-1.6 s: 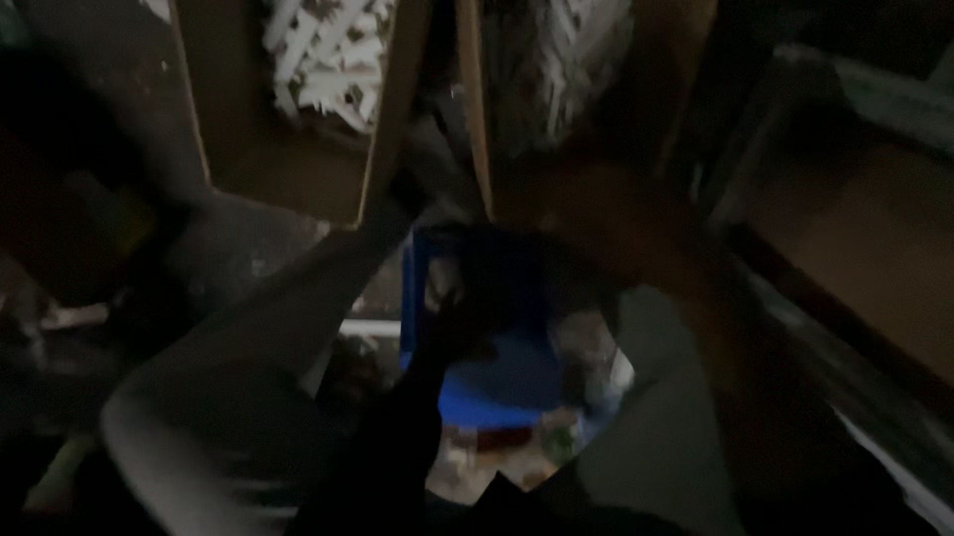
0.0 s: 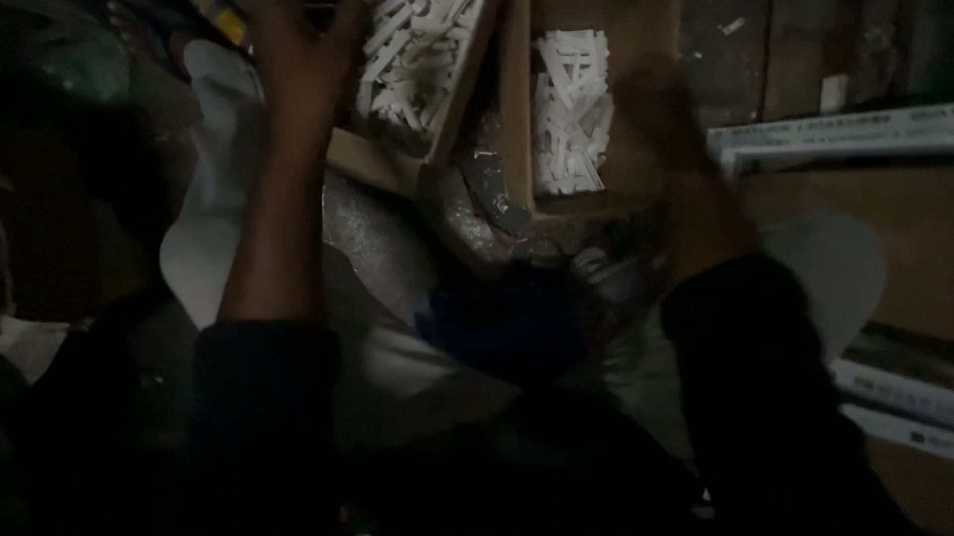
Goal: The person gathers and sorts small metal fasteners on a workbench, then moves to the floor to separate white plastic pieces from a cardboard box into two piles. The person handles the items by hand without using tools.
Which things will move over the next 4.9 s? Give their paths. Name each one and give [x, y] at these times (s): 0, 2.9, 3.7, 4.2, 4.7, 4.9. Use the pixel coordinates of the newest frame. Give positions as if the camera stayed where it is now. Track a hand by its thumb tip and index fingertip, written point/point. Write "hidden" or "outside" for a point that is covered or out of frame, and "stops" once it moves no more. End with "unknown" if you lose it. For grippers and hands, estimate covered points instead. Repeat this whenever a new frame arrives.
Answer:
long cardboard box of white plastic pieces: [410, 67] [424, 33] stops
left hand: outside [420, 179]/[392, 165] [422, 76]/[413, 52] [440, 80]/[434, 69] [416, 77]/[410, 66] [446, 12]/[439, 22]

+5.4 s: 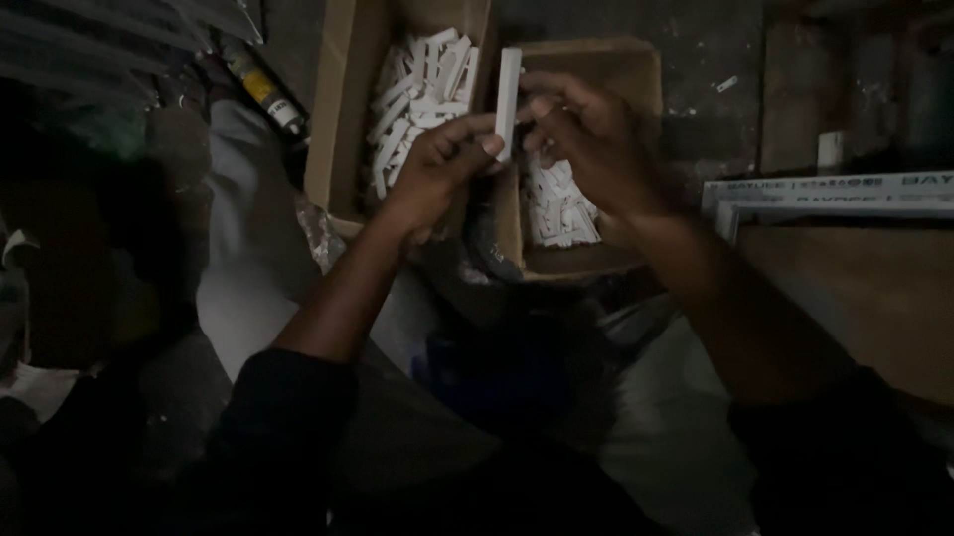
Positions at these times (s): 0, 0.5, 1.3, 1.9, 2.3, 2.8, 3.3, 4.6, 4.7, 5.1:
white plastic clip piece: [508, 103] [517, 136] [520, 151] [523, 148] [523, 136] [509, 108] [511, 109] [527, 98] [524, 95] [520, 92]
left hand: [496, 142]/[508, 123] [511, 160]/[517, 128] [517, 172]/[523, 153] [514, 169]/[521, 149] [519, 170]/[524, 144] [514, 162]/[506, 107] [504, 158]/[503, 98] [489, 152]/[490, 96] [491, 149]/[491, 98] [483, 145]/[487, 93]
right hand: [538, 106]/[524, 82] [541, 108]/[527, 103] [541, 125]/[536, 127] [538, 122]/[533, 118] [547, 112]/[544, 112] [520, 139]/[530, 150] [516, 142]/[526, 147] [566, 84]/[550, 60] [561, 82]/[548, 61] [543, 89]/[542, 65]

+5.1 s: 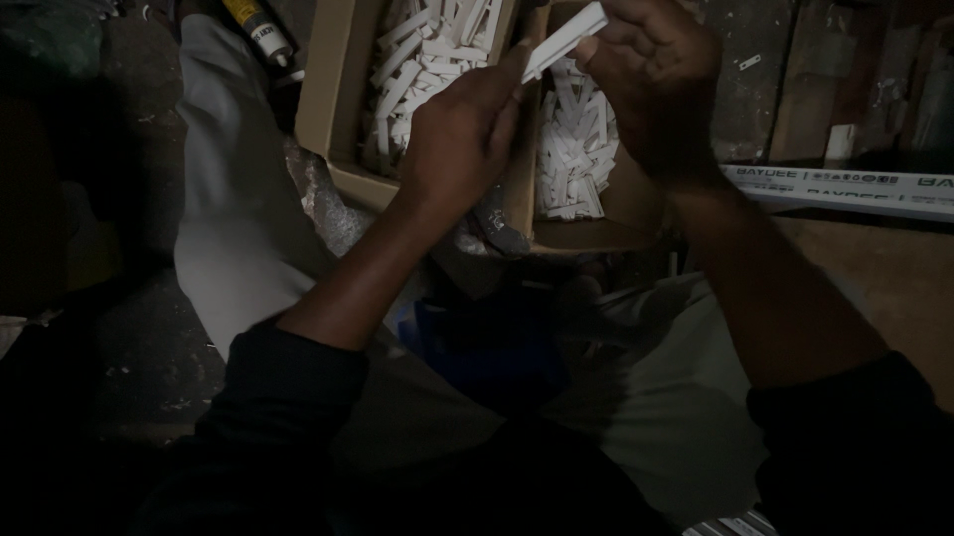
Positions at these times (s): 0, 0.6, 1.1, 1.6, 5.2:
white plastic clip piece: [563, 42] [541, 88] [530, 99] [511, 105] hidden
left hand: [511, 100]/[526, 38] [526, 98]/[535, 86] [518, 100]/[527, 96] [495, 69]/[509, 66] [414, 93]/[414, 68]
right hand: [592, 41]/[592, 12] [573, 76]/[577, 49] [565, 92]/[574, 75] [578, 102]/[584, 82] unknown

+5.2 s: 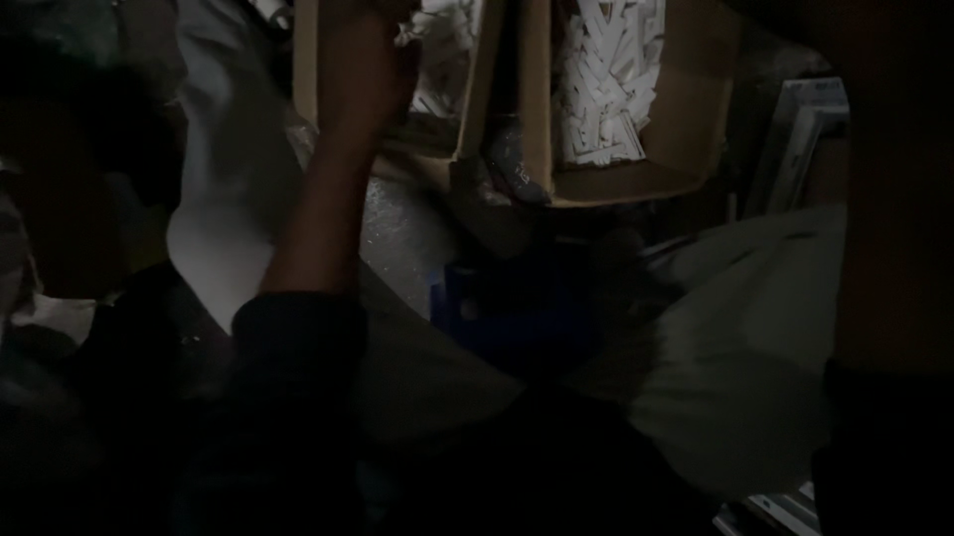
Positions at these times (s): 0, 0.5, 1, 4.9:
left hand: [414, 36]/[410, 5] [428, 89]/[447, 70] [440, 52]/[437, 48] [474, 4]/outside

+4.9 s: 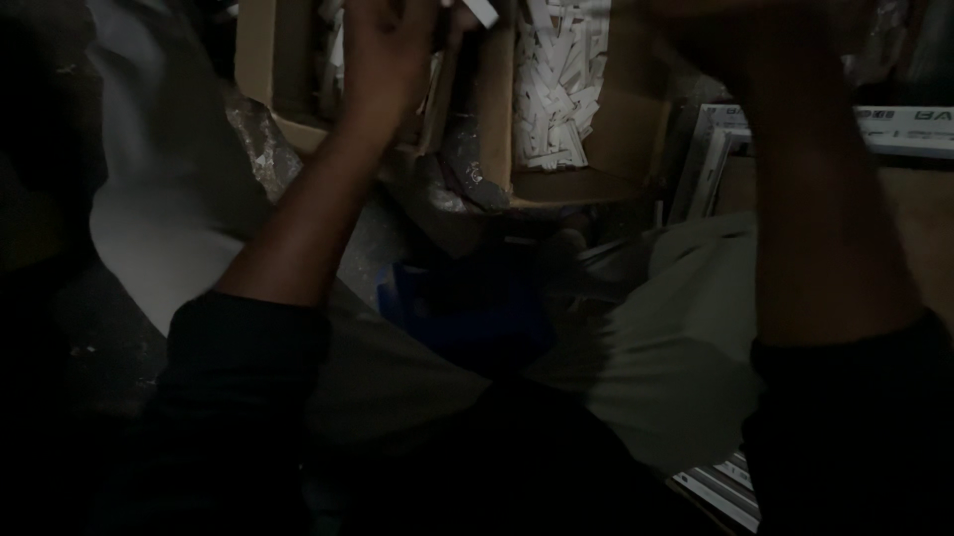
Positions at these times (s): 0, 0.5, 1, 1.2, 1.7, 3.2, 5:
left hand: outside outside [403, 95]/[396, 61] [396, 20]/[403, 12] outside [488, 21]/outside outside

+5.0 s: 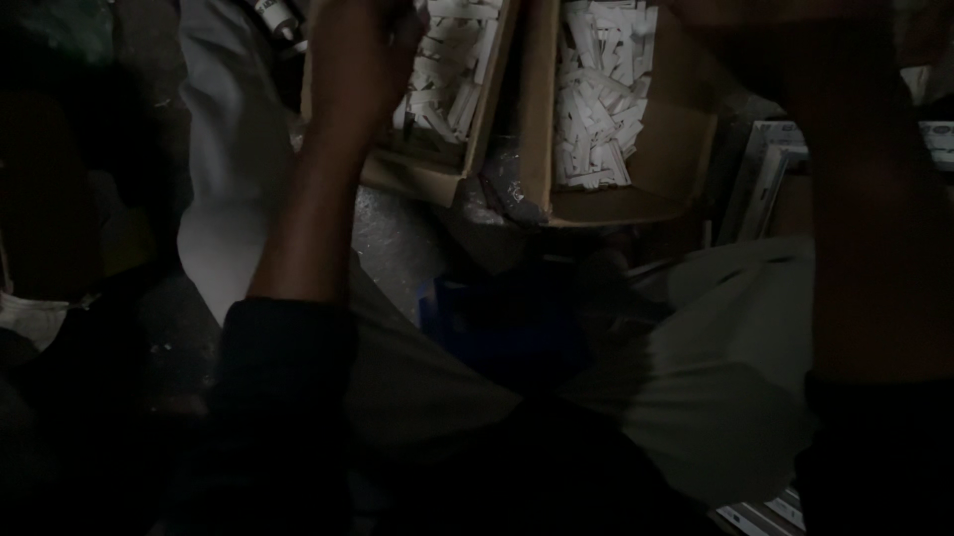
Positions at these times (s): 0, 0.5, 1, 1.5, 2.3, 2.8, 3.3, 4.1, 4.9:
white plastic clip piece: hidden hidden [520, 38] [560, 73] [581, 39] [536, 52] [545, 51] [522, 34] [411, 11]
left hand: [421, 16]/[415, 3] [429, 104]/[427, 88] [486, 21]/outside [547, 71]/[542, 24] [566, 110]/[566, 56] [566, 103]/[569, 75] [565, 112]/[573, 82] [525, 95]/[519, 75] [424, 67]/[428, 38]
right hand: [683, 37]/outside [610, 55]/[628, 23] [571, 49]/[574, 20] [573, 52]/[577, 54] outside/[601, 9] [586, 72]/[596, 62] [579, 82]/[594, 78] [701, 49]/[725, 29] [655, 48]/[696, 28]

